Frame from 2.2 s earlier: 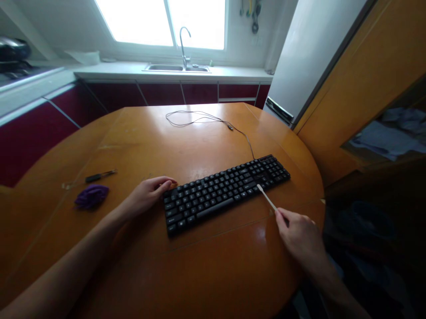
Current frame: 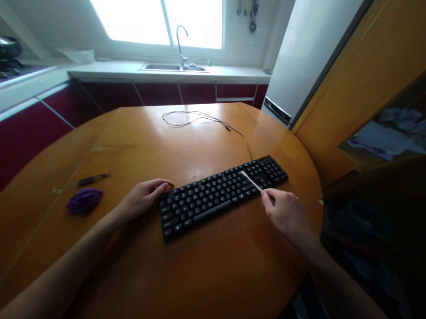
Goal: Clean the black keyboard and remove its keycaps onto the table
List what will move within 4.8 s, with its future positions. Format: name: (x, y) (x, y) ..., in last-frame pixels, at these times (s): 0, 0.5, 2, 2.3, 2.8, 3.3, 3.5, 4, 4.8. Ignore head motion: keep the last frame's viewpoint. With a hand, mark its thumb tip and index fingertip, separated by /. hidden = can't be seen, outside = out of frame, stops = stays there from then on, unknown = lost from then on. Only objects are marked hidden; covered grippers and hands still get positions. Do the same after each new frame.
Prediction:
white toothbrush: (256, 186) (248, 163) (285, 153) (262, 160) (279, 161) (288, 150) (275, 151) (268, 158) (271, 158)
right hand: (264, 192)/(263, 203) (256, 170)/(254, 175) (290, 153)/(290, 154) (268, 158)/(269, 161) (281, 159)/(285, 161) (291, 150)/(293, 153) (281, 151)/(283, 154) (273, 155)/(277, 160) (276, 159)/(278, 163)

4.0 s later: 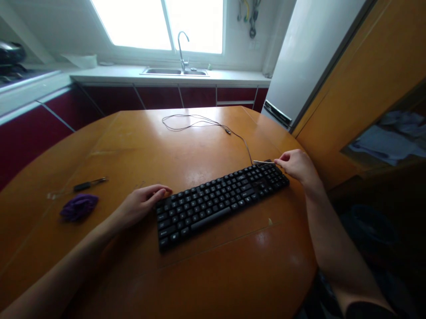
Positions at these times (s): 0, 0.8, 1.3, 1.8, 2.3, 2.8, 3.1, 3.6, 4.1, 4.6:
white toothbrush: (270, 162) (272, 163) (277, 168) (282, 173) (282, 174) (284, 173) (284, 175) (297, 193) (287, 177) (288, 185)
right hand: (275, 160)/(279, 165) (277, 164)/(279, 167) (280, 170)/(284, 174) (280, 176)/(281, 178) (281, 175)/(282, 178) (283, 177)/(285, 181) (283, 182)/(287, 187) (299, 200)/(300, 207) (289, 180)/(286, 184) (292, 192)/(290, 198)

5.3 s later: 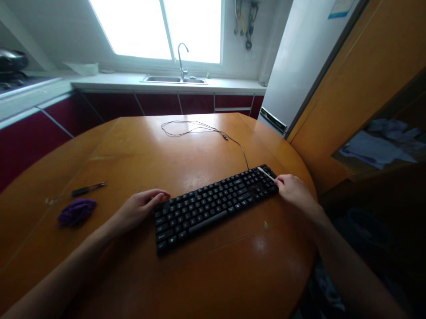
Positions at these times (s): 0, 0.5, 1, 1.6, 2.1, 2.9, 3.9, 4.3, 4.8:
white toothbrush: (272, 178) (285, 197) (279, 190) (296, 178) (277, 195) (197, 230) (284, 151) (287, 155) hidden
left hand: (166, 196)/(169, 198) (165, 196)/(169, 198) (166, 196)/(169, 198) (166, 196)/(169, 198) (165, 196)/(168, 198) (167, 196)/(170, 200) (165, 196)/(169, 200) (165, 197)/(169, 199) (149, 192)/(152, 192)
right hand: (276, 182)/(276, 186) (290, 200)/(288, 208) (287, 189)/(284, 193) (302, 176)/(300, 179) (284, 199)/(282, 205) (212, 222)/(216, 229) (285, 154)/(284, 153) (288, 159)/(288, 158) unknown

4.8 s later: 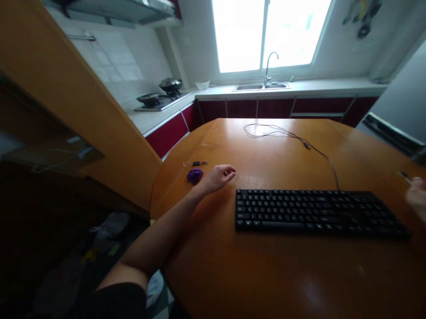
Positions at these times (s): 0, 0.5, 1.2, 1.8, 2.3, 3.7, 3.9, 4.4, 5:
purple cloth: (194, 176) (200, 173) (258, 196) (280, 205) (245, 184) (241, 188) (241, 189) (238, 209) (248, 209)
left hand: (234, 175)/(235, 175) (202, 183)/(202, 175) (251, 188)/(251, 185) (250, 184)/(251, 180) (239, 174)/(242, 172) (235, 170)/(239, 168) (238, 172)/(242, 172) (239, 173)/(242, 174) (240, 175)/(243, 176)

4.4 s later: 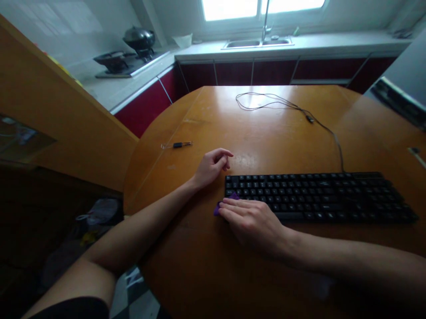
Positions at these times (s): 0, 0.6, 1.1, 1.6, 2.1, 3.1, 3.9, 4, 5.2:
purple cloth: (226, 204) (239, 201) (224, 210) (231, 186) (230, 193) (227, 193) (220, 215) (220, 213) (232, 196)
right hand: (229, 217)/(218, 214) (232, 222)/(221, 212) (229, 227)/(224, 211) (239, 194)/(235, 198) (237, 199)/(234, 204) (235, 202)/(232, 205) (226, 223)/(225, 227) (228, 219)/(224, 222) (244, 205)/(236, 207)

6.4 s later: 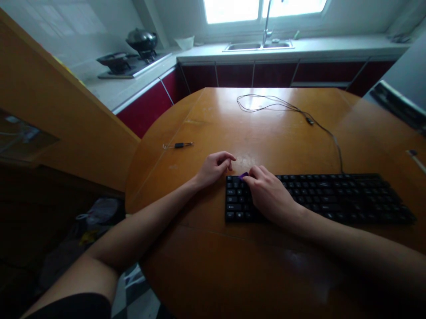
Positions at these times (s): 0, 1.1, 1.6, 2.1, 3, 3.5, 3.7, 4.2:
purple cloth: (244, 176) (240, 181) (232, 210) (231, 211) (254, 179) (251, 201) (253, 177) (253, 177)
right hand: (253, 185)/(244, 185) (247, 188)/(243, 191) (242, 221)/(240, 225) (241, 226)/(238, 228) (264, 189)/(258, 195) (260, 213)/(256, 221) (261, 186)/(256, 191) (260, 183)/(255, 188)

